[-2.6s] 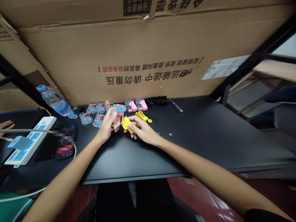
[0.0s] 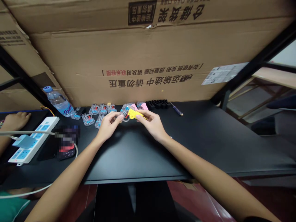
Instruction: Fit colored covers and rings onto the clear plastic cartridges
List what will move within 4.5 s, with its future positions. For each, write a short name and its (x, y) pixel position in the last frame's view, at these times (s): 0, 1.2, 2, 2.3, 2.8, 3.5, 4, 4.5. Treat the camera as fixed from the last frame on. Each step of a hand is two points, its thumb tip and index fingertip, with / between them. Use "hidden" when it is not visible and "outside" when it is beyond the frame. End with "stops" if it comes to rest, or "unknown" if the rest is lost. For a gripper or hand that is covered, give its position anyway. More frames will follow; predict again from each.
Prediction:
clear plastic cartridge with blue and red parts: (125, 112) (125, 112) (123, 111) (124, 111) (124, 119) (119, 109) stops
yellow plastic cover: (135, 114) (133, 116) (135, 113) (130, 117) (127, 122) (124, 109) stops
clear plastic cartridge with blue and red parts: (111, 108) (111, 108) (111, 108) (111, 108) (111, 108) (109, 108) (121, 123) (127, 125)
left hand: (124, 116)/(124, 117) (127, 121)/(121, 127) (121, 115)/(120, 122) (126, 120)/(122, 129) (126, 126)/(125, 129) (116, 118)/(118, 109) (122, 126)/(124, 126) (126, 127)/(129, 128)
right hand: (135, 116)/(134, 112) (132, 121)/(133, 124) (136, 114)/(140, 123) (131, 119)/(134, 132) (129, 127)/(127, 129) (128, 130)/(124, 124) (134, 121)/(130, 119) (140, 120)/(139, 115)

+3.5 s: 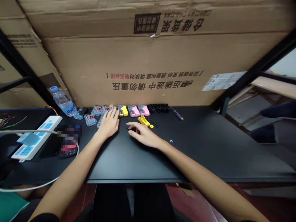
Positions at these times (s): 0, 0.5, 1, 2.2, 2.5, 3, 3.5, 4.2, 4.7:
clear plastic cartridge with blue and red parts: (112, 109) (123, 124) (130, 126) (126, 123) (133, 122) (133, 122) hidden hidden hidden
yellow plastic cover: (144, 121) (144, 121) (144, 121) (131, 126) (134, 129) (134, 131) (133, 127) (135, 130) (135, 129)
small yellow ring: (151, 126) (151, 126) (151, 126) (151, 126) (151, 127) (152, 127) (152, 127) (140, 124) (136, 125)
left hand: (118, 120)/(121, 111) (124, 127)/(126, 127) (129, 129)/(131, 130) (130, 124)/(129, 121) (134, 127)/(131, 126) (133, 127)/(131, 127) (130, 126)/(130, 124) (133, 129)/(133, 128) (133, 129)/(132, 129)
right hand: (130, 132)/(126, 125) (136, 123)/(132, 121) (142, 122)/(141, 118) (137, 125)/(136, 126) (133, 128)/(135, 127) (132, 128)/(134, 130) (150, 128)/(152, 128) (138, 127)/(138, 127) (136, 127)/(132, 128)

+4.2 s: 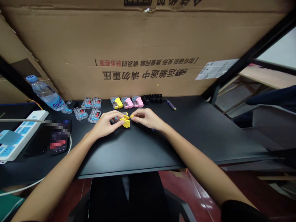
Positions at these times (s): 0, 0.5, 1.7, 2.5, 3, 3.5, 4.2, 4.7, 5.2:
clear plastic cartridge with blue and red parts: hidden hidden hidden hidden (121, 118) (120, 121) (120, 117) (119, 111) (122, 113)
yellow plastic cover: (126, 122) (126, 122) (126, 122) (125, 120) (132, 118) (133, 117) (131, 114) stops
small yellow ring: (132, 116) (128, 117) (127, 117) (126, 116) hidden hidden hidden hidden hidden
left hand: (125, 121)/(125, 120) (125, 121)/(124, 121) (125, 121)/(124, 120) (124, 119)/(121, 118) (119, 116)/(119, 118) (123, 126)/(122, 120) (120, 117)/(122, 116) (121, 115)/(120, 111) (125, 117)/(122, 116)
right hand: (131, 119)/(131, 119) (128, 119)/(124, 120) (128, 119)/(126, 121) (128, 118)/(124, 113) (134, 117)/(130, 114) (132, 120)/(128, 114) (133, 111)/(128, 112) (130, 111)/(130, 116) (128, 112)/(129, 117)

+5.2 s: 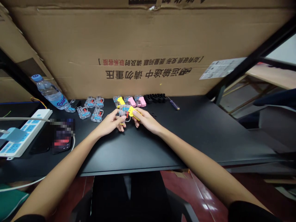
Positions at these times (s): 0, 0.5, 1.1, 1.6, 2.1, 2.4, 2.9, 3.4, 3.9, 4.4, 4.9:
clear plastic cartridge with blue and red parts: (125, 112) (124, 113) (124, 113) (123, 109) (121, 107) (123, 109) (123, 105) (123, 108) (112, 105) (108, 108) (109, 103)
yellow plastic cover: (133, 113) (132, 114) (132, 115) (132, 109) (128, 110) (128, 113) (132, 107) (130, 112) (115, 110) (112, 109) (114, 103)
left hand: (128, 116)/(125, 116) (128, 118)/(125, 117) (127, 115)/(126, 118) (124, 113)/(122, 115) (125, 115)/(124, 115) (126, 117)/(123, 120) (122, 110)/(120, 114) (128, 118)/(126, 122) (112, 108)/(109, 114) (111, 110)/(109, 113) (113, 114)/(114, 112)

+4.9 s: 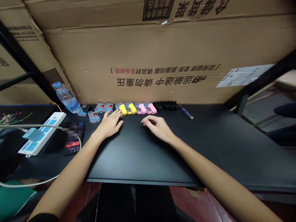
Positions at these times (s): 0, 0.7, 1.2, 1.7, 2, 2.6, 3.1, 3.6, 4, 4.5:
clear plastic cartridge with blue and red parts: (110, 121) (110, 121) (110, 121) (110, 121) (118, 123) (120, 121) (118, 116) stops
clear plastic cartridge with blue and red parts: (94, 117) hidden hidden hidden (95, 124) (99, 122) stops
black plastic cover: (156, 105) (156, 105) (156, 105) (156, 105) (156, 105) (165, 110) (137, 124) (135, 122) (134, 124) (135, 126)
small black ring: hidden hidden hidden hidden hidden (158, 122) (158, 122) (157, 121) (156, 120) (145, 123)
left hand: (122, 120)/(123, 118) (106, 112)/(105, 106) (109, 114)/(105, 104) (113, 115)/(111, 106) (115, 116)/(114, 107) (122, 121)/(125, 117) (136, 124)/(136, 123) (132, 121)/(134, 115) (132, 123)/(134, 117) (132, 124)/(132, 123)
right hand: (144, 121)/(142, 123) (146, 120)/(144, 123) (144, 121)/(142, 122) (162, 110)/(160, 101) (159, 113)/(157, 105) (165, 110)/(163, 107) (136, 128)/(135, 120) (149, 116)/(148, 115) (157, 120)/(157, 118) (147, 124)/(145, 123)

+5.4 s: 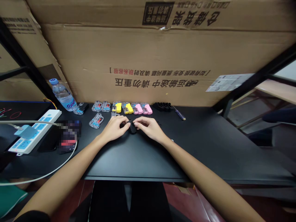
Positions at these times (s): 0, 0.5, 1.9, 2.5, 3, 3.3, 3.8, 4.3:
black plastic cover: (132, 128) (133, 129) (133, 127) (133, 127) (134, 126) (135, 127) (136, 128) (134, 121)
small black ring: hidden hidden (148, 117) (141, 118) (136, 123) (136, 123) hidden hidden
left hand: (130, 123)/(128, 127) (132, 126)/(130, 126) (131, 128)/(134, 130) (131, 128)/(133, 131) (131, 128)/(132, 130) (131, 129)/(132, 131) (133, 130)/(134, 131) (132, 123)/(129, 124)
right hand: (134, 123)/(133, 124) (133, 125)/(135, 119) (149, 118)/(146, 118) (142, 120)/(139, 119) (137, 123)/(135, 121) (135, 124)/(135, 123) (136, 123)/(137, 118) (136, 128)/(134, 118)

